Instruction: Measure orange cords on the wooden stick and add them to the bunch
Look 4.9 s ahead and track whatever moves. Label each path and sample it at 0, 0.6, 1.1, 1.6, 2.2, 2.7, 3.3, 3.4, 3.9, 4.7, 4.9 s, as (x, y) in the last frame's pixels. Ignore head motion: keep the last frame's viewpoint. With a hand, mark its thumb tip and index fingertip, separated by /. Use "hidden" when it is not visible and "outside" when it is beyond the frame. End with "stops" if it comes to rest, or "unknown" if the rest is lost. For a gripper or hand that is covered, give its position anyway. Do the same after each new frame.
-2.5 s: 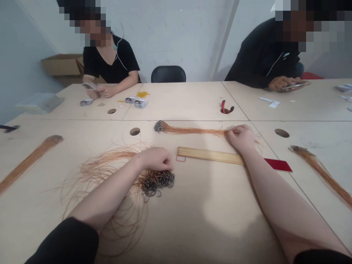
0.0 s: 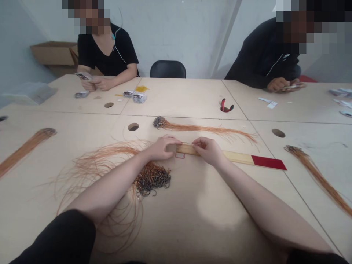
right hand: (194, 146)/(193, 145) (196, 146)/(193, 143) (192, 145)/(191, 144) (186, 152)/(183, 154) (193, 147)/(189, 147) (197, 145)/(195, 144) (194, 149)/(184, 147) (193, 150)/(182, 148) (194, 149)/(185, 146) (191, 152)/(180, 147) (192, 152)/(185, 152)

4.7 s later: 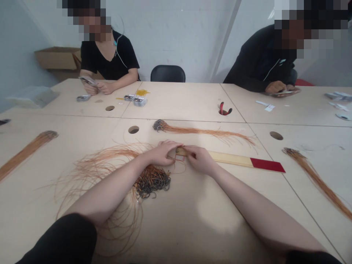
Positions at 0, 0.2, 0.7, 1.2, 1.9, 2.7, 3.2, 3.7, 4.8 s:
single orange cord with metal hook: (181, 149) (182, 149) (183, 149) (180, 149) (181, 148) (185, 149) (198, 151) (205, 153) (183, 150)
left hand: (173, 160)/(184, 145) (172, 160)/(184, 145) (172, 161)/(184, 149) (172, 161)/(183, 147) (172, 160)/(181, 147) (172, 160)/(180, 152) (172, 160)/(180, 152) (172, 159)/(180, 151) (175, 146)/(176, 139)
right hand: (190, 154)/(180, 150) (191, 154)/(185, 154) (191, 153)/(186, 153) (189, 158)/(177, 152) (191, 155)/(186, 156) (198, 154)/(193, 155) (229, 159)/(223, 159) unknown

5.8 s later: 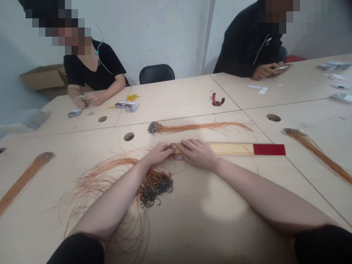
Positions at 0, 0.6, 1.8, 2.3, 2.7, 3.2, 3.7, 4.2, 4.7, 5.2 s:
right hand: (184, 154)/(177, 145) (183, 156)/(177, 145) (181, 145)/(183, 147) (184, 145)/(191, 153) (184, 148)/(190, 153) (185, 153)/(188, 153) (184, 152)/(185, 150) (187, 150)/(182, 150) (182, 156)/(178, 147) (184, 155)/(178, 147)

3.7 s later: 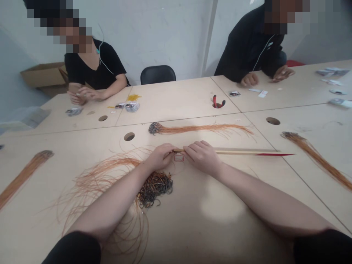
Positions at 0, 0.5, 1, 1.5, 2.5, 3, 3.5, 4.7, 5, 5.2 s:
wooden measuring stick with red end: (232, 152) (228, 149) (225, 148) (229, 149) (238, 153) (229, 149) (229, 151) (228, 151) (230, 147) (228, 148)
single orange cord with metal hook: (179, 150) (178, 151) (176, 149) (177, 148) (198, 166) (180, 145) (179, 147) (179, 146) (187, 136) (187, 136)
left hand: (175, 154)/(181, 152) (179, 156)/(178, 158) (176, 153)/(177, 154) (177, 152)/(179, 153) (177, 150)/(179, 154) (175, 144)/(180, 144) (176, 148)/(178, 144) (174, 145)/(177, 145) stops
right hand: (185, 153)/(186, 151) (188, 151)/(182, 151) (183, 157)/(179, 147) (185, 156)/(179, 148) (215, 172)/(199, 162) (185, 153)/(180, 145) (184, 156)/(180, 147) (185, 155)/(180, 145) (193, 149)/(189, 134) (194, 150)/(189, 134)

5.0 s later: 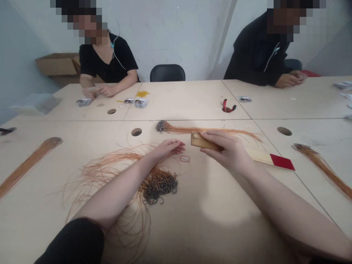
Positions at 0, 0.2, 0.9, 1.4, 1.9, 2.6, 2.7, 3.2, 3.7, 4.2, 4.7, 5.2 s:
wooden measuring stick with red end: (243, 152) (242, 152) (236, 157) stops
single orange cord with metal hook: (198, 136) (198, 136) (187, 149) (187, 148) (187, 148) (187, 149) (187, 148) (186, 149) (186, 150) (184, 143) stops
left hand: (180, 142)/(184, 145) (181, 143)/(184, 145) (179, 141)/(182, 141) (180, 142)/(182, 141) (180, 142)/(182, 141) (180, 142)/(182, 141) (180, 142)/(182, 141) (179, 143)/(181, 141) (175, 142)/(176, 141) (181, 149)/(183, 142) (182, 147)/(183, 142) (180, 144)/(180, 139)
right hand: (204, 150)/(200, 134) (204, 151)/(201, 134) (191, 157)/(188, 147) (191, 157)/(188, 147) (191, 157)/(187, 147) (191, 157)/(187, 147) (191, 157)/(187, 147) (190, 155)/(186, 152) (190, 157)/(184, 153) (194, 154)/(186, 147) stops

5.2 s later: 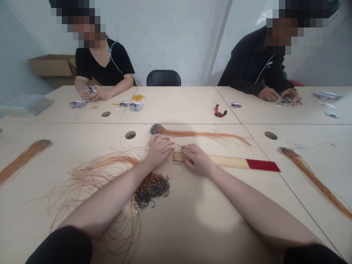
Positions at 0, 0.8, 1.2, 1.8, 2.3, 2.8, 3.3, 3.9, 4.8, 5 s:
single orange cord with metal hook: (178, 144) (187, 141) (180, 144) (178, 148) (179, 146) (193, 143) (194, 133) (192, 133) hidden hidden
left hand: (173, 148)/(174, 143) (175, 151)/(172, 144) (178, 157)/(176, 145) (177, 155)/(176, 149) (175, 152)/(175, 152) (169, 146)/(168, 147) (161, 134)/(160, 133) (155, 132)/(155, 130) (167, 146)/(168, 139) (167, 146)/(168, 140)
right hand: (187, 158)/(179, 150) (194, 146)/(189, 139) (189, 153)/(182, 144) (186, 156)/(179, 146) (188, 155)/(180, 145) (215, 146)/(211, 146) (226, 134)/(225, 134) (222, 136)/(219, 134) (221, 138)/(217, 135) (220, 138)/(217, 135)

